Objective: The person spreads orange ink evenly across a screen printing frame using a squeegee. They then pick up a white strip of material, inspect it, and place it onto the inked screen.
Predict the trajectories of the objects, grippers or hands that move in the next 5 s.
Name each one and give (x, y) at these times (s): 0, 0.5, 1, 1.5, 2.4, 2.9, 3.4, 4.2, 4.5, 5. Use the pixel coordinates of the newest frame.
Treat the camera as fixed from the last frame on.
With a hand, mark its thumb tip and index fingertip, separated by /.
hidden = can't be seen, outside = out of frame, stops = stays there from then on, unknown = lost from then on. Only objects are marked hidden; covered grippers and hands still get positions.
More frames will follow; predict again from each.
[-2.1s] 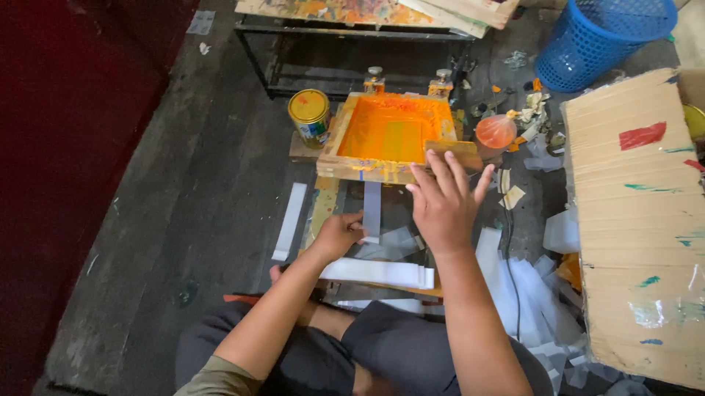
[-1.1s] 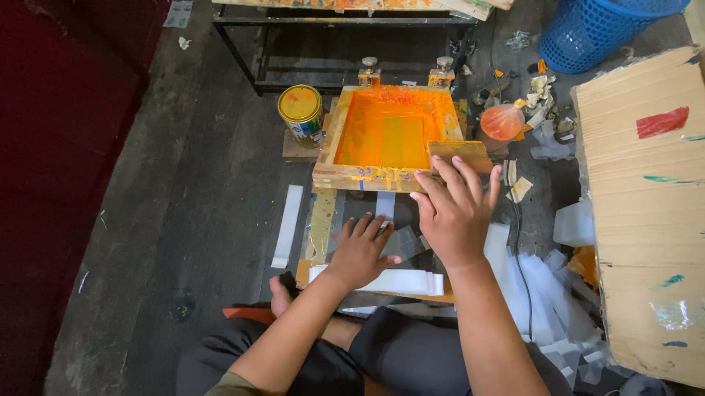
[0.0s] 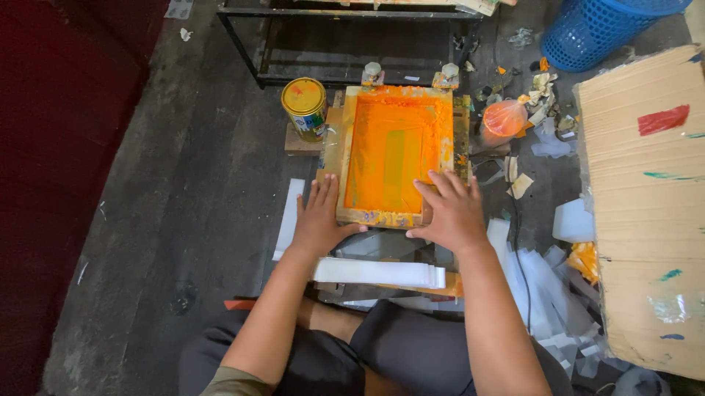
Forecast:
wooden squeegee: (452, 187) (445, 196) (436, 186) (395, 164) (401, 171) (398, 168) (398, 181) (398, 208) (399, 173) (400, 156)
right hand: (409, 233)/(415, 184) (408, 243)/(420, 179) (413, 195)/(415, 194) (392, 176)/(380, 155) (388, 175)/(386, 175) (386, 183)/(384, 156) (382, 187)/(391, 187) (388, 217)/(388, 216) (381, 174)/(390, 182) (388, 166)/(389, 160)

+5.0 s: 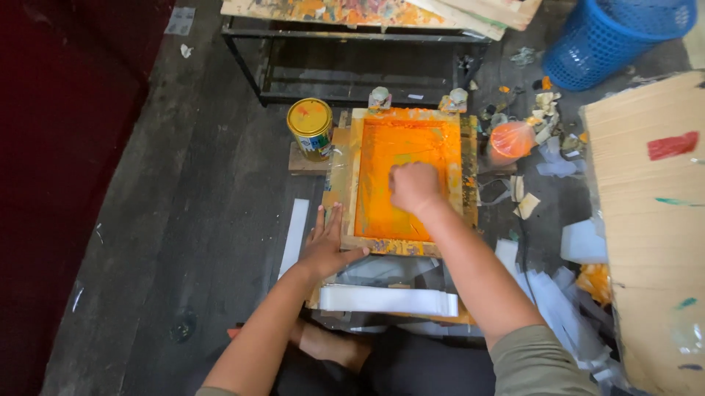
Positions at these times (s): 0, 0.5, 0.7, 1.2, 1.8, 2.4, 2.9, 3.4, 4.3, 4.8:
wooden squeegee: (410, 180) (411, 231) (417, 190) (410, 204) (414, 203) (406, 211) (411, 215) (411, 183) (416, 192) (409, 198)
left hand: (373, 251)/(341, 208) (376, 249)/(342, 209) (377, 240)/(343, 197) (371, 219)/(344, 190) (366, 232)/(342, 199) (364, 211)/(343, 192) (351, 232)/(349, 204) (365, 206)/(349, 169) (360, 222)/(340, 189) (363, 220)/(348, 182)
right hand: (398, 190)/(398, 184) (399, 241)/(395, 232) (399, 201)/(402, 193) (397, 215)/(395, 185) (399, 209)/(398, 203) (400, 227)/(389, 194) (397, 223)/(397, 219) (401, 191)/(399, 176) (406, 201)/(403, 193) (402, 212)/(393, 179)

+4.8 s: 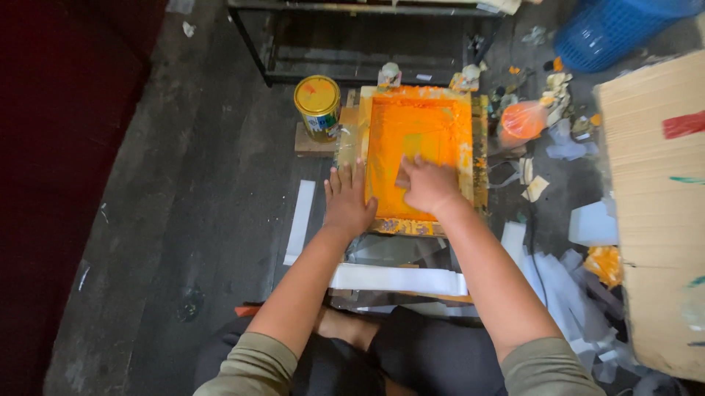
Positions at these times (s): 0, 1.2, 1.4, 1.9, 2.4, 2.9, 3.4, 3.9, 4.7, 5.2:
wooden squeegee: (419, 177) (422, 174) (425, 208) (423, 174) (415, 170) (445, 225) (468, 216) (465, 215) (488, 187) (490, 182)
left hand: (372, 198)/(358, 160) (382, 175)/(361, 146) (375, 200)/(359, 172) (370, 205)/(356, 179) (373, 194)/(357, 166) (373, 239)/(351, 203) (371, 245)/(348, 200) (375, 246)/(348, 203) (405, 242)/(408, 221) (397, 239)/(401, 230)
right hand: (412, 191)/(402, 158) (410, 187)/(406, 152) (412, 215)/(409, 207) (410, 182)/(407, 179) (404, 179)/(398, 158) (430, 233)/(423, 215) (462, 232)/(449, 207) (440, 245)/(439, 203) (451, 216)/(454, 195) (454, 211)/(462, 190)

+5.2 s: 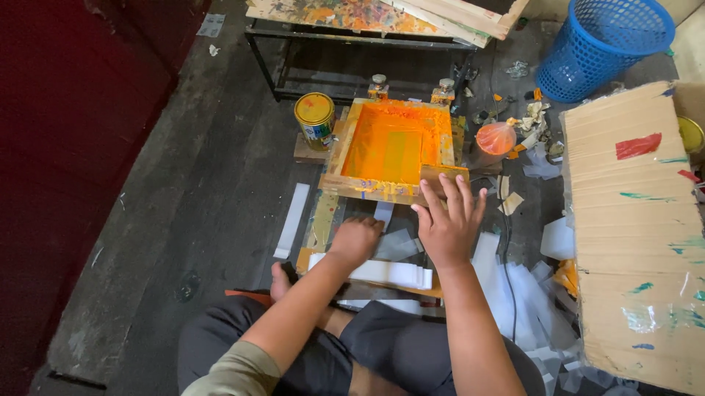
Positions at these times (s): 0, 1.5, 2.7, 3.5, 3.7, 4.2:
wooden screen printing frame with orange ink: (392, 148) (391, 164) stops
wooden squeegee: (445, 178) (423, 211) stops
white fabric strip: (383, 213) (385, 221) (363, 217) (351, 215) (352, 216) (333, 226)
left hand: (375, 235)/(380, 227) (339, 225)/(341, 208) (319, 211)/(316, 203) (308, 208)/(306, 202) (310, 209)/(307, 203) (323, 219)/(339, 201)
right hand: (416, 203)/(421, 184) (366, 245)/(363, 234) (402, 220)/(400, 211) (407, 220)/(403, 210) (406, 218)/(402, 209) (391, 229)/(387, 220)

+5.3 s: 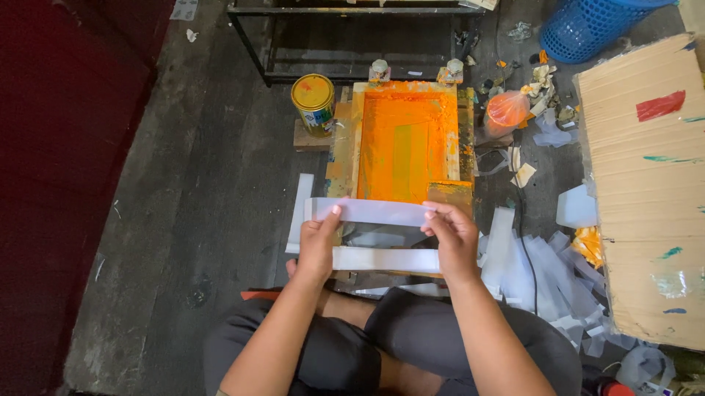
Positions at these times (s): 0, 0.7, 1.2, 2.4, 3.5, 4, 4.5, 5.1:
white fabric strip: (368, 211) (378, 202) (379, 203) (386, 204) (425, 234) (434, 241) (413, 229) (363, 215)
left hand: (344, 203)/(347, 200) (327, 202)/(324, 195) (321, 203)/(320, 195) (319, 205)/(326, 198) (370, 229)/(368, 217) (388, 243)/(384, 230) (355, 220)/(350, 212) (308, 203)/(303, 199)
right hand: (429, 213)/(427, 203) (438, 209)/(435, 197) (440, 205)/(436, 195) (448, 212)/(446, 204) (412, 230)/(404, 207) (397, 235)/(390, 224) (412, 223)/(406, 213) (416, 219)/(413, 207)

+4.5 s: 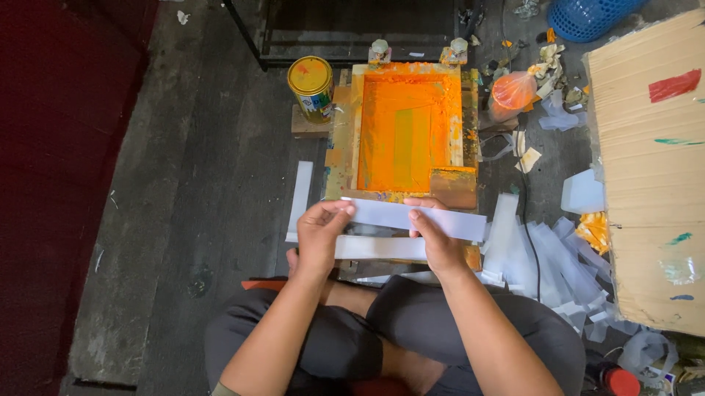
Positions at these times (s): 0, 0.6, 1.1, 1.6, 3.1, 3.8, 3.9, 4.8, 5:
white fabric strip: (414, 218) (363, 204) (365, 196) (366, 200) (353, 215) (386, 198) (386, 198) (390, 192) (391, 189)
left hand: (355, 209)/(350, 200) (306, 192)/(300, 188) (307, 191)/(300, 188) (307, 192)/(293, 177) (357, 208)/(348, 206) (335, 195)/(332, 201) (333, 194)/(330, 197) (321, 203)/(326, 187) (327, 198)/(325, 182)
right hand: (414, 211)/(407, 201) (418, 207)/(414, 194) (420, 203)/(414, 203) (424, 203)/(423, 193) (410, 213)/(408, 203) (449, 197)/(447, 187) (446, 196)/(444, 188) (455, 206)/(448, 197) (454, 202)/(451, 195)

